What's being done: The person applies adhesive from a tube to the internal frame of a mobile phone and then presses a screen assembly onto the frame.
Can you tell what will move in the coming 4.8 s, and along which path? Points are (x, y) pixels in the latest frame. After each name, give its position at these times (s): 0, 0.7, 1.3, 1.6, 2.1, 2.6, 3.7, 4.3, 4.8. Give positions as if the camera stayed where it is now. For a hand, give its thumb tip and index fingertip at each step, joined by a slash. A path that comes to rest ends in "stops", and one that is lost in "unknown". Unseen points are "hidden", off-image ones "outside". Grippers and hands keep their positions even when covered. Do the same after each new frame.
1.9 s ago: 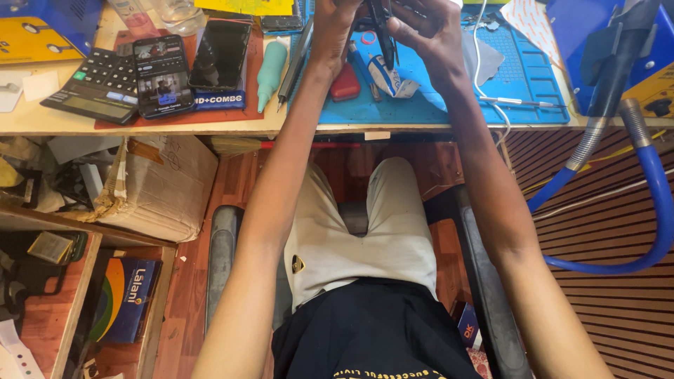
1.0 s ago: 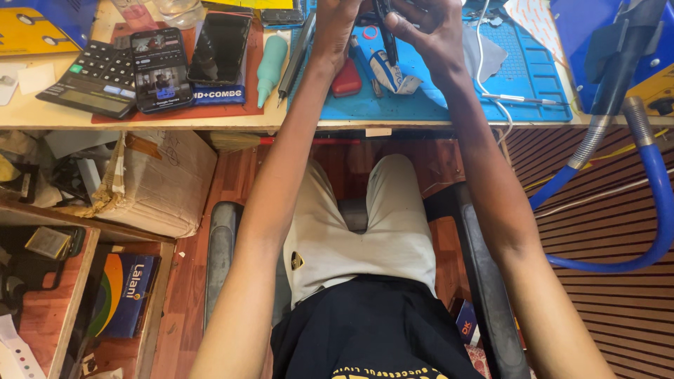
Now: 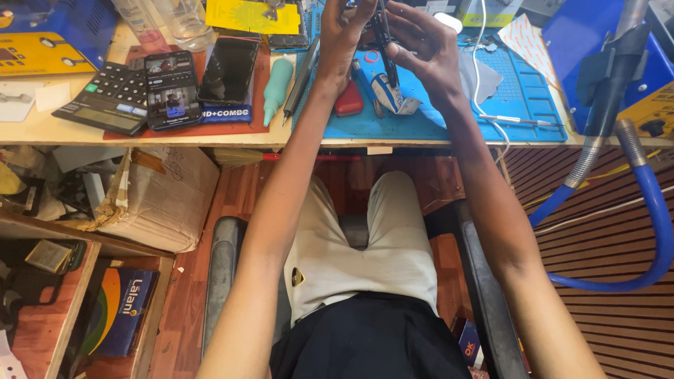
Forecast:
black smartphone with exposed inner frame: (384, 40) (384, 42) (383, 43) (380, 46) (360, 20) (365, 33) (374, 42) (376, 42) (367, 41)
left hand: (372, 5)/outside (370, 11)/outside (368, 13)/(363, 7) (360, 8)/(359, 10) outside outside outside/(365, 0) (360, 9)/outside (365, 8)/outside
right hand: (387, 52)/(393, 4) (383, 53)/(390, 8) (384, 51)/(389, 16) (379, 49)/(385, 18) (402, 35)/(388, 29) (389, 63)/(380, 53) (380, 73)/(386, 24) (375, 77)/(377, 29) (374, 77)/(370, 42)

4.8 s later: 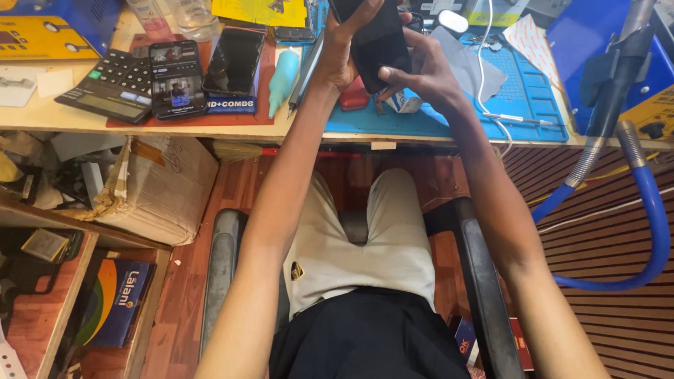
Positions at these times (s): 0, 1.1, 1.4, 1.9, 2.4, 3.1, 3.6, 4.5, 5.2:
black smartphone with exposed inner frame: (374, 38) (377, 39) (369, 17) (366, 8) (412, 13) (404, 31) (408, 28) (406, 24) (403, 24)
left hand: (373, 4)/outside (367, 6)/outside outside outside (394, 20)/(401, 4) (389, 29)/(395, 21) (391, 25)/(404, 16) (388, 24)/(399, 17) (385, 26)/(397, 15)
right hand: (380, 73)/(377, 39) (390, 55)/(407, 27) (385, 57)/(407, 46) (402, 37)/(419, 27) (432, 22)/(448, 13) (407, 38)/(428, 31) (412, 36)/(433, 21) (419, 34)/(424, 22) (420, 35)/(425, 23)

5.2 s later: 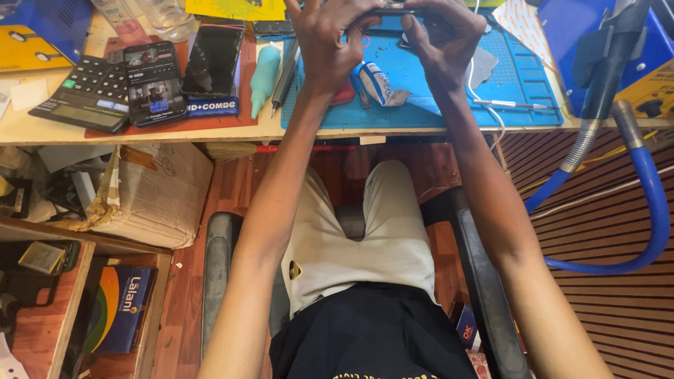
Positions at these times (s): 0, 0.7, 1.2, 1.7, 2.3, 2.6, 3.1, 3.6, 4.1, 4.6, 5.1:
left hand: (367, 12)/(379, 0) (380, 18)/(383, 10) (379, 17)/(380, 7) (377, 5)/outside (383, 27)/(381, 2) (381, 22)/outside (384, 31)/(381, 7) (391, 31)/(386, 10) (376, 23)/(358, 13) (374, 23)/(352, 7) (359, 17)/outside
right hand: (405, 20)/(410, 7) (387, 25)/(401, 15) (411, 15)/(403, 12) (410, 13)/outside (380, 33)/outside (391, 33)/outside (392, 30)/(413, 3) (396, 32)/(419, 26) (380, 25)/outside (383, 28)/(404, 13) (394, 23)/(415, 6)

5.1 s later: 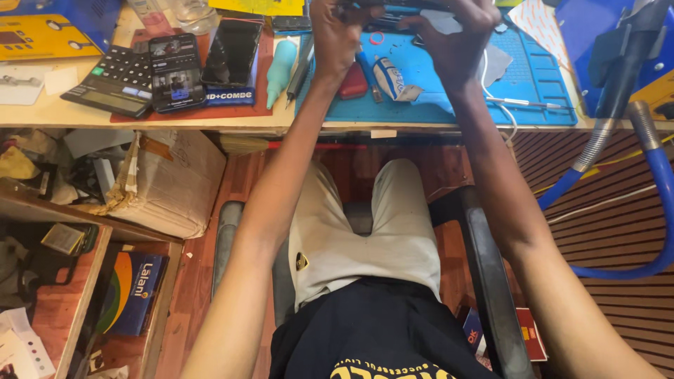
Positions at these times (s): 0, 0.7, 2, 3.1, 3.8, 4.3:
black smartphone with exposed inner frame: (390, 5) (400, 3) (409, 10) (373, 33) (380, 29) (371, 17)
left hand: (373, 13)/outside (368, 9)/outside (405, 43)/outside (378, 4)/outside outside/(407, 1) outside
right hand: (406, 19)/(428, 2) (431, 7)/outside (420, 11)/outside (418, 6)/(405, 2) (399, 26)/(398, 32) (410, 8)/(397, 10)

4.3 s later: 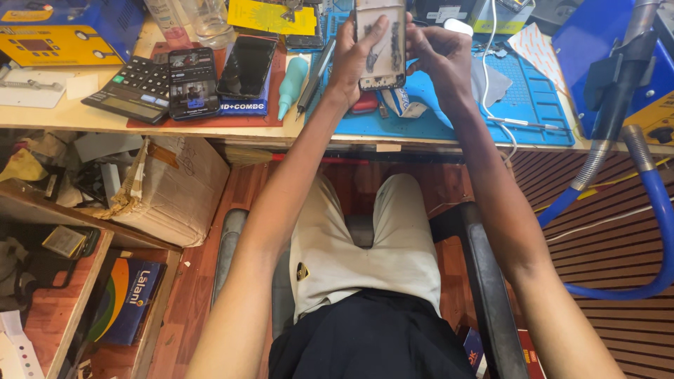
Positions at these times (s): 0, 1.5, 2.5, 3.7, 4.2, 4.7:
black smartphone with exposed inner frame: (380, 40) (365, 41) (328, 30) (347, 40) (333, 37) (324, 35)
dark grey rectangular sheet: (438, 56) (438, 56) (438, 56) (409, 49) (401, 49) (393, 56)
left hand: (386, 19)/(391, 10) (318, 9)/(376, 3) (278, 20)/outside (305, 17)/(346, 2) (290, 22)/(323, 4) (279, 31)/(300, 5)
right hand: (417, 33)/(405, 34) (475, 13)/(457, 33) (536, 19)/(511, 27) (421, 49)/(417, 41) (406, 52)/(404, 45) (402, 56)/(400, 41)

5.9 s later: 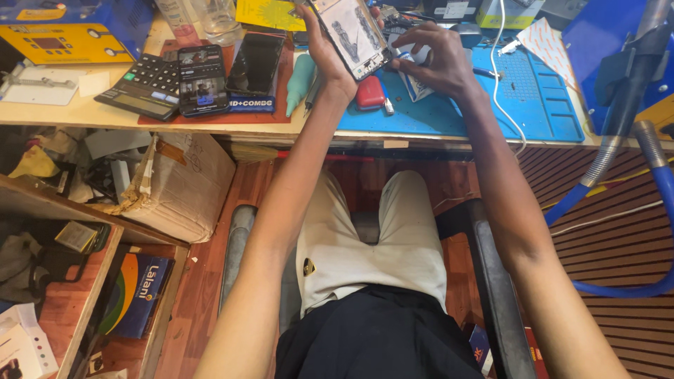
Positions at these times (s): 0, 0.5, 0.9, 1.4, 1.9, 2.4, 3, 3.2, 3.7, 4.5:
black smartphone with exposed inner frame: (352, 34) (345, 33) (346, 35) (337, 30) (363, 35) (375, 41) (379, 33) (322, 14) (344, 14) (352, 18)
red earbud case: (370, 93) (370, 93) (370, 93) (432, 21) (399, 71) (397, 74) stops
left hand: (297, 14)/outside (292, 17)/outside (291, 18)/outside (291, 21)/outside (321, 11)/(375, 9) (339, 8)/(388, 8) outside outside outside outside
right hand: (394, 66)/(396, 45) (382, 98)/(381, 67) (381, 112)/(373, 73) (428, 32)/(433, 12) (399, 93)/(400, 53) (401, 93)/(404, 52) (430, 22)/(426, 28) (416, 38)/(423, 34) (447, 68)/(454, 45) (452, 30)/(456, 11)

